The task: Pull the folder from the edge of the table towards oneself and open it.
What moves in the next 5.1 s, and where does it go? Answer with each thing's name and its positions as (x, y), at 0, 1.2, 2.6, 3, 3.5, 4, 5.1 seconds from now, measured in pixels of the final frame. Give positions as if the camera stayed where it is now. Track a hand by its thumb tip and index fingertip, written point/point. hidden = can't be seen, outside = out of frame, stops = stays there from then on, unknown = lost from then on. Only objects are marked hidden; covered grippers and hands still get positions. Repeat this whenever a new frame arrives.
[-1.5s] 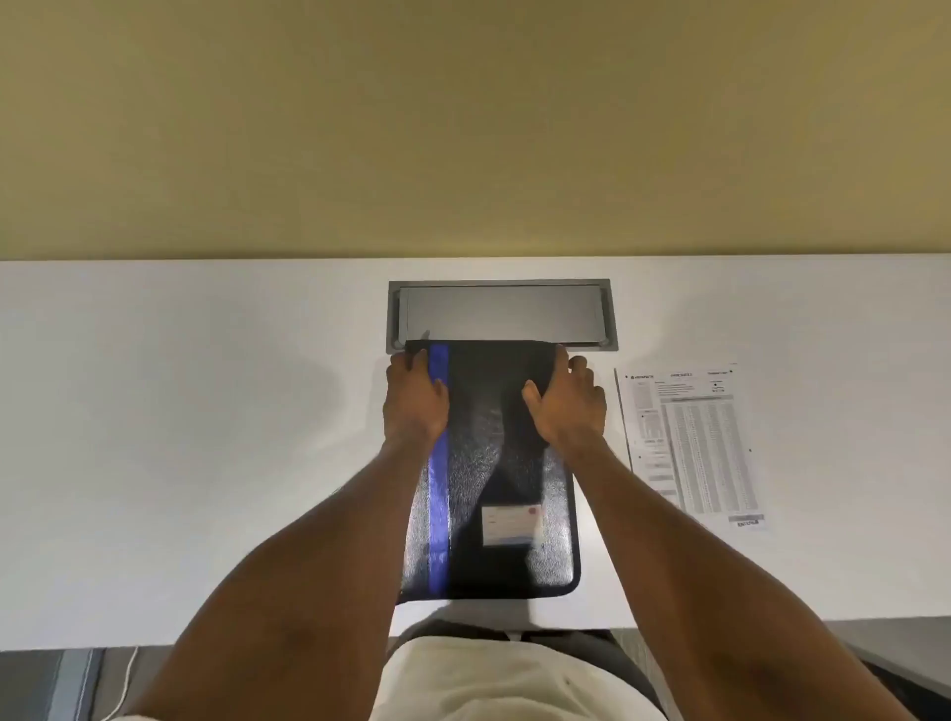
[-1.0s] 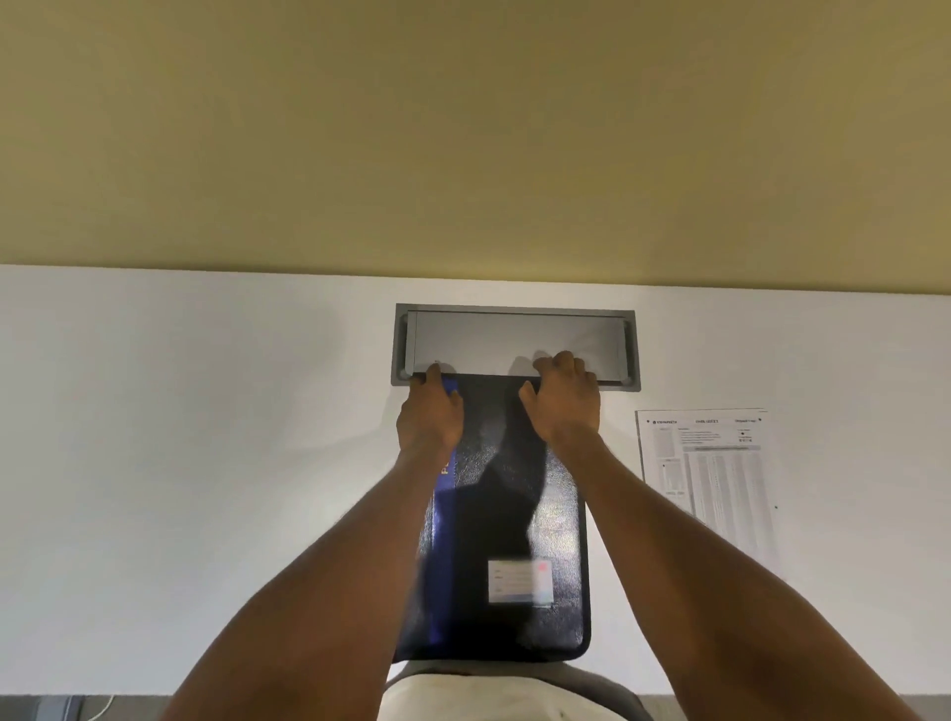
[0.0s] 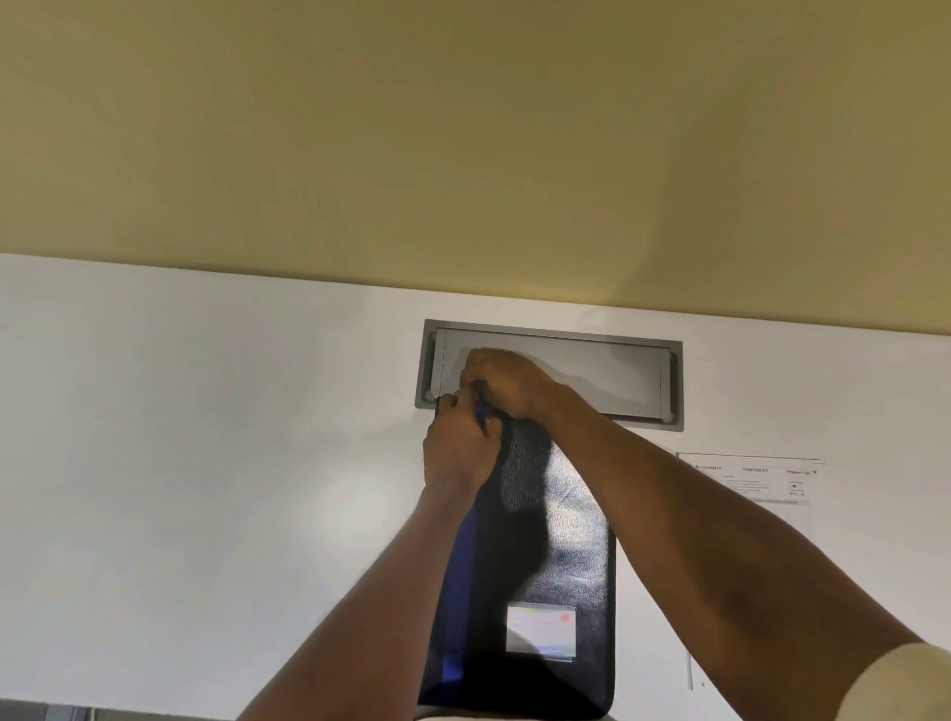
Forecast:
black zip portfolio folder with blue stripe: (520, 550) (512, 556) (518, 556) (521, 566) (526, 581) (524, 586) (523, 591)
left hand: (489, 414)/(479, 389) (455, 405)/(454, 400) (474, 404)/(447, 396) (471, 406)/(451, 401) (557, 641)/(557, 545) outside/(563, 616) outside/(567, 635)
right hand: (489, 395)/(476, 400) (484, 394)/(467, 401) (634, 478)/(626, 483) (633, 554)/(618, 542) (638, 550)/(623, 543) (634, 573)/(620, 574) outside

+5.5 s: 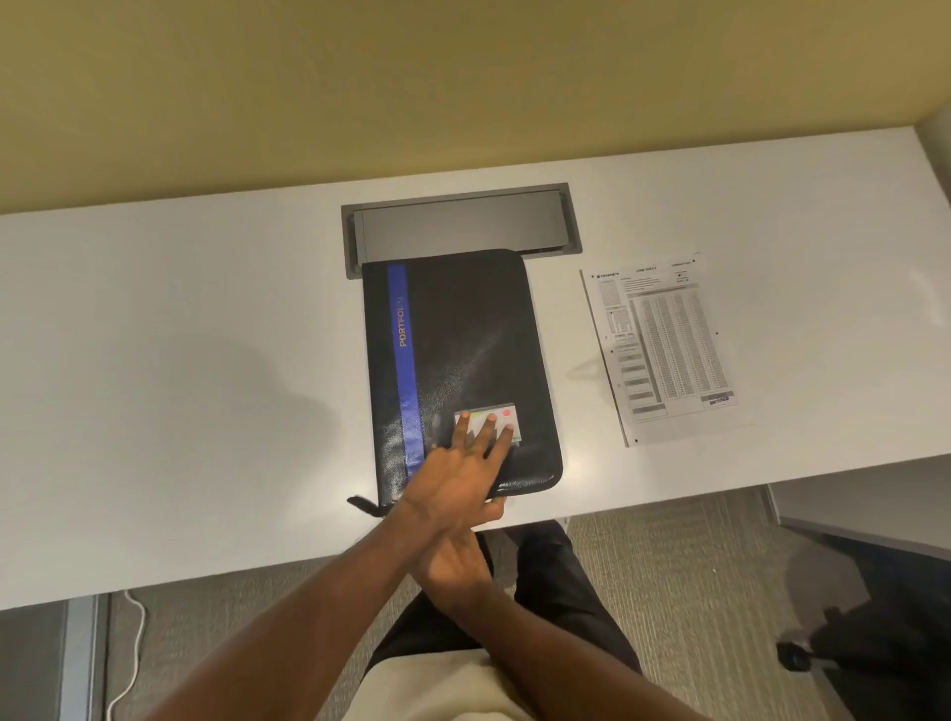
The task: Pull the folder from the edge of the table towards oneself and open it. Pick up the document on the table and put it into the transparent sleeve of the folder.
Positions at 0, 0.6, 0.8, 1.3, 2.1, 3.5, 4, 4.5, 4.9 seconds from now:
black zip portfolio folder with blue stripe: (459, 372) (443, 378) (422, 383) (365, 394) stops
stack of printed white sheets: (663, 346) (663, 346) (663, 346) (663, 346) (663, 346) (655, 356) (666, 355) (668, 312) (682, 275)
left hand: (506, 500)/(504, 424) (443, 518)/(413, 445) (370, 524)/(348, 463) (239, 535)/(252, 519) (344, 432)/(329, 432) (645, 343)/(611, 343) (635, 347)/(654, 338) (639, 292)/(639, 275) (675, 270)/(674, 245)
right hand: (417, 526)/(417, 524) (497, 459)/(507, 409) (483, 447)/(486, 386) (487, 450)/(489, 389) (520, 411)/(525, 358) (714, 351)/(728, 342) (718, 351)/(738, 344) (737, 290)/(717, 284) (747, 275)/(735, 265)

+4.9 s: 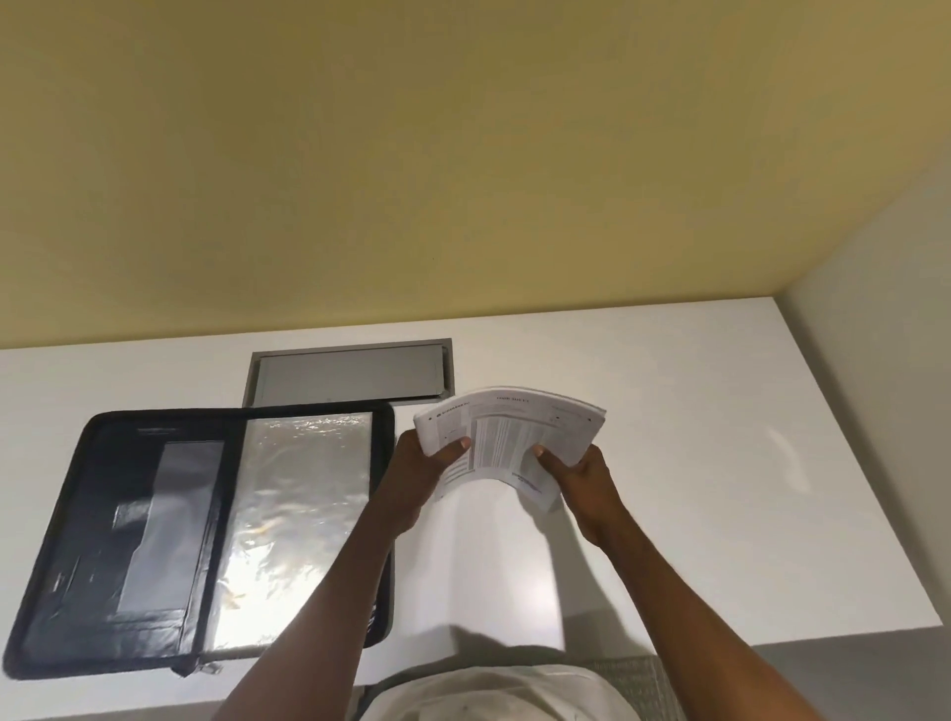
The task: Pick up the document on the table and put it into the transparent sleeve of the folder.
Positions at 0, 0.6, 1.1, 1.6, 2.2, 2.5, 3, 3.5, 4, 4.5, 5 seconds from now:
black zip portfolio folder with blue stripe: (223, 532) (223, 532) (223, 532) (223, 532) (223, 532) (221, 524) (221, 522) (215, 520) (210, 515) stops
stack of printed white sheets: (505, 439) (507, 457) (480, 467) (360, 463) (350, 427) (345, 403) (329, 336) (253, 340) (248, 342) (254, 348) (265, 352)
left hand: (467, 443)/(467, 421) (469, 469)/(465, 445) (447, 475)/(449, 460) (320, 475)/(329, 463) (255, 429)/(265, 416) (256, 430)/(260, 427) (276, 436)/(279, 434) (293, 443)/(301, 431) (320, 427)/(324, 426) (338, 450)/(340, 443) (338, 420)/(349, 415)
right hand: (540, 449)/(535, 437) (529, 473)/(534, 454) (512, 472)/(508, 457) (407, 465)/(402, 450) (390, 438)/(390, 437) (384, 418)/(385, 415) (368, 365)/(367, 357) (312, 340)/(311, 350) (298, 344)/(298, 336) (298, 347)/(299, 339) (302, 350)/(305, 341)

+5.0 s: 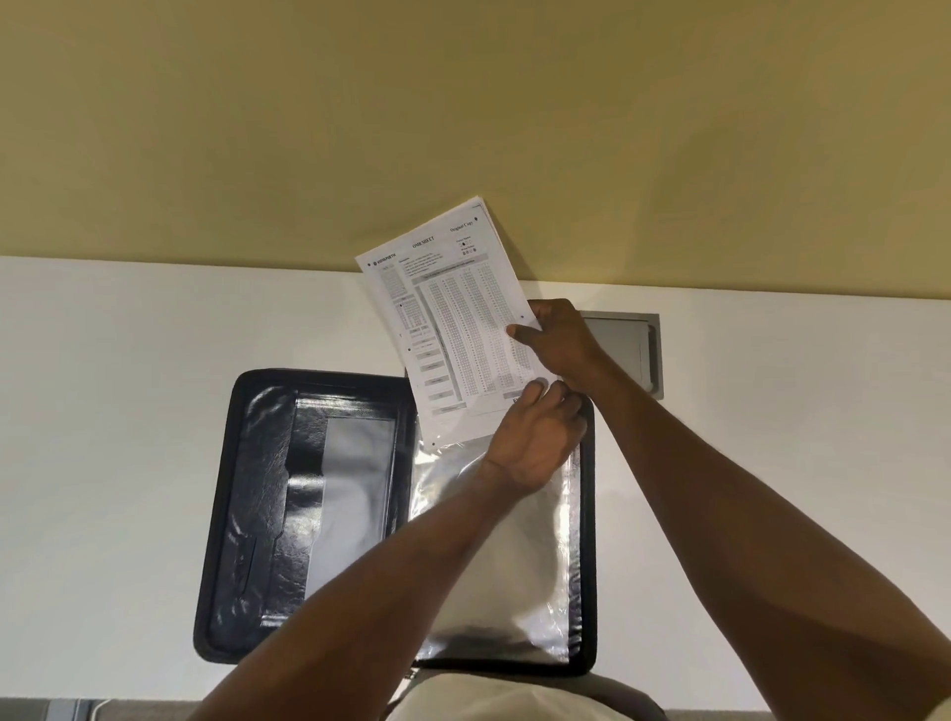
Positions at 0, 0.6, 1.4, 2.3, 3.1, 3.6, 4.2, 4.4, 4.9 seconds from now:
stack of printed white sheets: (468, 327) (467, 331) (478, 340) (491, 371) (493, 422) (494, 460) (496, 515) (493, 519) (494, 530)
left hand: (557, 427)/(564, 418) (540, 428)/(551, 426) (536, 428)/(558, 431) (556, 420)/(569, 415) (556, 419)/(561, 414) (557, 426)/(562, 416) (539, 408)/(547, 394) (484, 398)/(482, 385) (453, 415)/(445, 403)
right hand: (509, 327)/(506, 311) (515, 334)/(511, 320) (519, 342)/(516, 326) (547, 355)/(542, 347) (558, 377)/(555, 363) (550, 354)/(546, 368) (540, 369)/(538, 402) (543, 426)/(546, 423) (556, 410)/(556, 412)

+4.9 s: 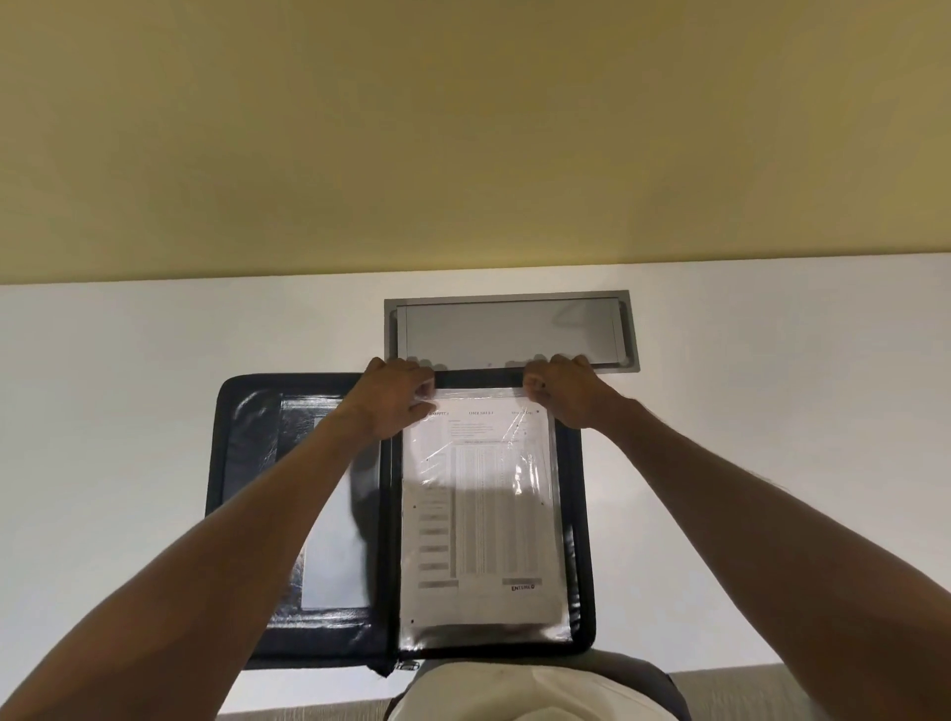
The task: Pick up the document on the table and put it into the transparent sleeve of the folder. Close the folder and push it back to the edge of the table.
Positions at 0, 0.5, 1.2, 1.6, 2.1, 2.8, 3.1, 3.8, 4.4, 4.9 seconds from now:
black zip portfolio folder with blue stripe: (395, 511) (394, 511) (392, 519) (391, 518) (411, 526) (469, 620) (533, 605) (530, 512) (529, 522) (527, 508)
stack of printed white sheets: (481, 510) (483, 519) (508, 550) (508, 550) (508, 550) (508, 550) (508, 550) hidden hidden hidden
left hand: (434, 404)/(426, 394) (431, 391)/(429, 395) (342, 388)/(333, 360) (258, 450)/(218, 445) (230, 461)/(217, 480) (348, 449)/(338, 470) (472, 481)/(491, 462) (540, 572)/(531, 497) (477, 627)/(482, 571) (451, 683)/(450, 671)
right hand: (535, 390)/(535, 392) (535, 394)/(536, 395) (540, 468)/(542, 439) (510, 614)/(513, 550) (555, 611)/(558, 552) (354, 697)/(397, 579) (496, 618)/(507, 536) (593, 556)/(617, 503) (539, 635)/(541, 611) (458, 689)/(474, 691)

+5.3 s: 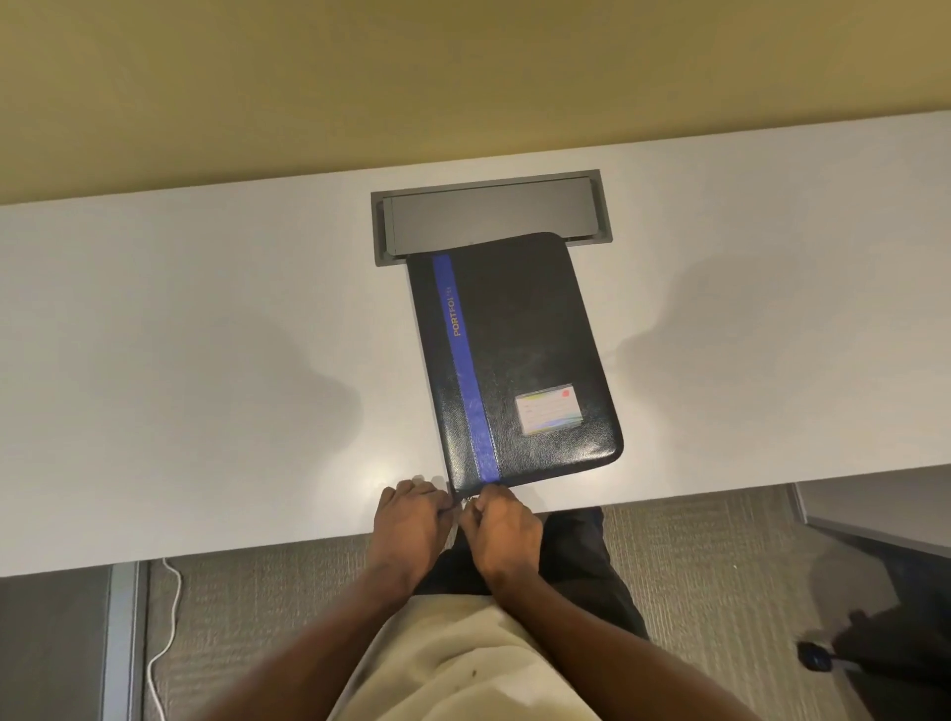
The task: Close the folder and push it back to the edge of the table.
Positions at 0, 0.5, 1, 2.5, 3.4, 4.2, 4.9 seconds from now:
black zip portfolio folder with blue stripe: (511, 360) (508, 365) (508, 364) (515, 359) (518, 352) (522, 342) (522, 353)
left hand: (450, 512)/(445, 522) (429, 516)/(430, 521) (568, 484)/(557, 402) (566, 440)/(570, 379) (523, 249)/(507, 239) (542, 252)/(528, 241) (525, 266)/(507, 248)
right hand: (468, 503)/(479, 511) (572, 485)/(578, 496) (616, 474)/(615, 487) (598, 297)/(603, 303) (588, 256)/(585, 257) (495, 228)/(490, 232) (473, 212)/(456, 187)

